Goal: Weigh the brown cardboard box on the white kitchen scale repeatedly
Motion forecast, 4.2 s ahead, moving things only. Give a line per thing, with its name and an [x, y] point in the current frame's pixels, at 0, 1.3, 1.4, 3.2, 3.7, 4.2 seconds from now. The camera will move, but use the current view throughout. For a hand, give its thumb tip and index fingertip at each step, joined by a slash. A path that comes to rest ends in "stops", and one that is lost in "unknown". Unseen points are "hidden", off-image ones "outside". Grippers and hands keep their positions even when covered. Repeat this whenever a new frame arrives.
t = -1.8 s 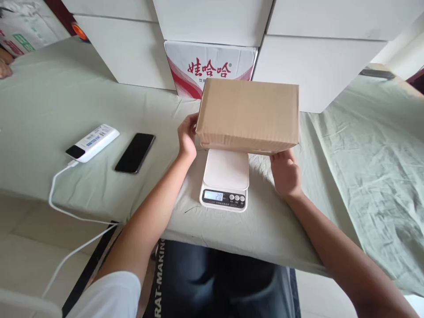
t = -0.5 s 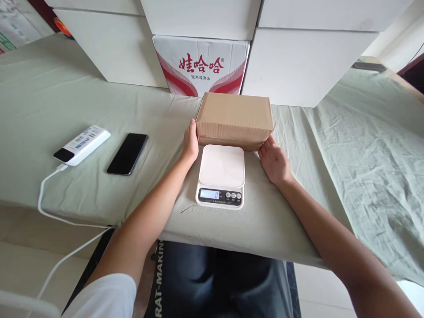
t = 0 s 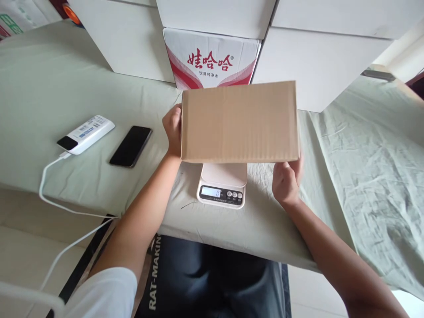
brown cardboard box: [239, 123] [238, 145] [238, 145] [254, 102] [235, 117] [236, 116]
left hand: [178, 98]/[180, 125] [166, 99]/[168, 128] [170, 99]/[171, 128] [175, 112]/[191, 110] unknown
right hand: [283, 163]/[282, 144] [291, 161]/[291, 164] [286, 162]/[289, 167] [287, 156]/[278, 140] [263, 140]/[256, 131] [259, 141]/[256, 127]

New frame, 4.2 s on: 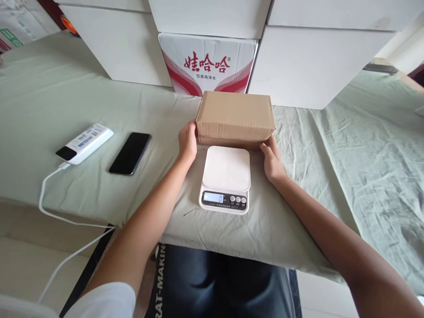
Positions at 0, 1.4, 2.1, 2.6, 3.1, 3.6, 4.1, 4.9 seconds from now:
brown cardboard box: [235, 118] [236, 119] [236, 119] [236, 119] [236, 119] [236, 119] [237, 119] [241, 150]
left hand: [193, 118]/[195, 131] [186, 112]/[197, 116] [191, 114]/[199, 118] [191, 113]/[198, 118] [195, 115]/[198, 127] [196, 114]/[201, 121] [190, 114]/[201, 117] [188, 121]/[177, 139]
right hand: [260, 143]/[256, 128] [265, 147]/[267, 142] [264, 147]/[266, 141] [264, 146]/[266, 138] [261, 145]/[262, 137] [261, 145]/[264, 136] [263, 144]/[266, 131] [291, 164]/[284, 166]

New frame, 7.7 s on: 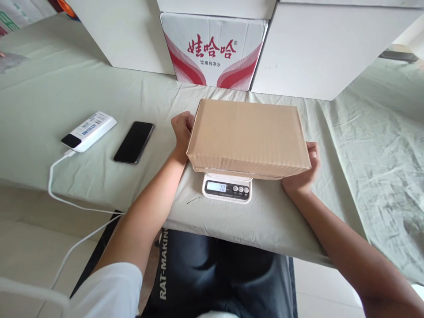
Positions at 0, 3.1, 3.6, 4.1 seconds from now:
brown cardboard box: [248, 139] [258, 108] [245, 101] [242, 105]
left hand: [194, 117]/[185, 129] [187, 96]/[200, 108] [199, 110]/[211, 95] [206, 112]/[208, 96]
right hand: [311, 150]/[300, 155] [315, 146]/[289, 137] [287, 124]/[270, 102] unknown

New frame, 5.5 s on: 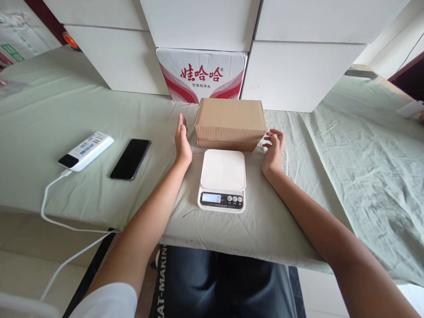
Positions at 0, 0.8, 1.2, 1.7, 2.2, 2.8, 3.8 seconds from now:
left hand: [181, 123]/[182, 110] [182, 122]/[184, 112] [181, 121]/[187, 113] [183, 123]/[192, 117] [186, 122]/[196, 121] stops

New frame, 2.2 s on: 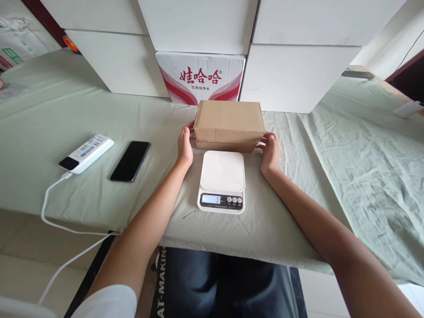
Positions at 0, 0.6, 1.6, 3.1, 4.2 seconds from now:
brown cardboard box: [229, 125] [229, 125] [229, 125] [230, 124] [237, 148]
left hand: [185, 124]/[196, 123] [187, 124]/[196, 123] [188, 124]/[197, 124] [189, 125]/[197, 125] [187, 123]/[177, 143]
right hand: [270, 132]/[263, 138] [268, 133]/[262, 139] [267, 132]/[262, 140] [266, 133]/[261, 139] [279, 156]/[278, 163]

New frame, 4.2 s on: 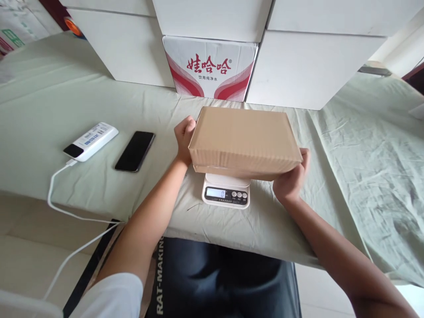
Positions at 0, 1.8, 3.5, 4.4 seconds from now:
brown cardboard box: [245, 142] [244, 145] [257, 112] [237, 118]
left hand: [194, 113]/[183, 135] [183, 108]/[182, 135] [190, 116]/[202, 124] unknown
right hand: [289, 151]/[288, 159] [286, 151]/[298, 162] [298, 151]/[284, 138] [262, 149]/[260, 132]

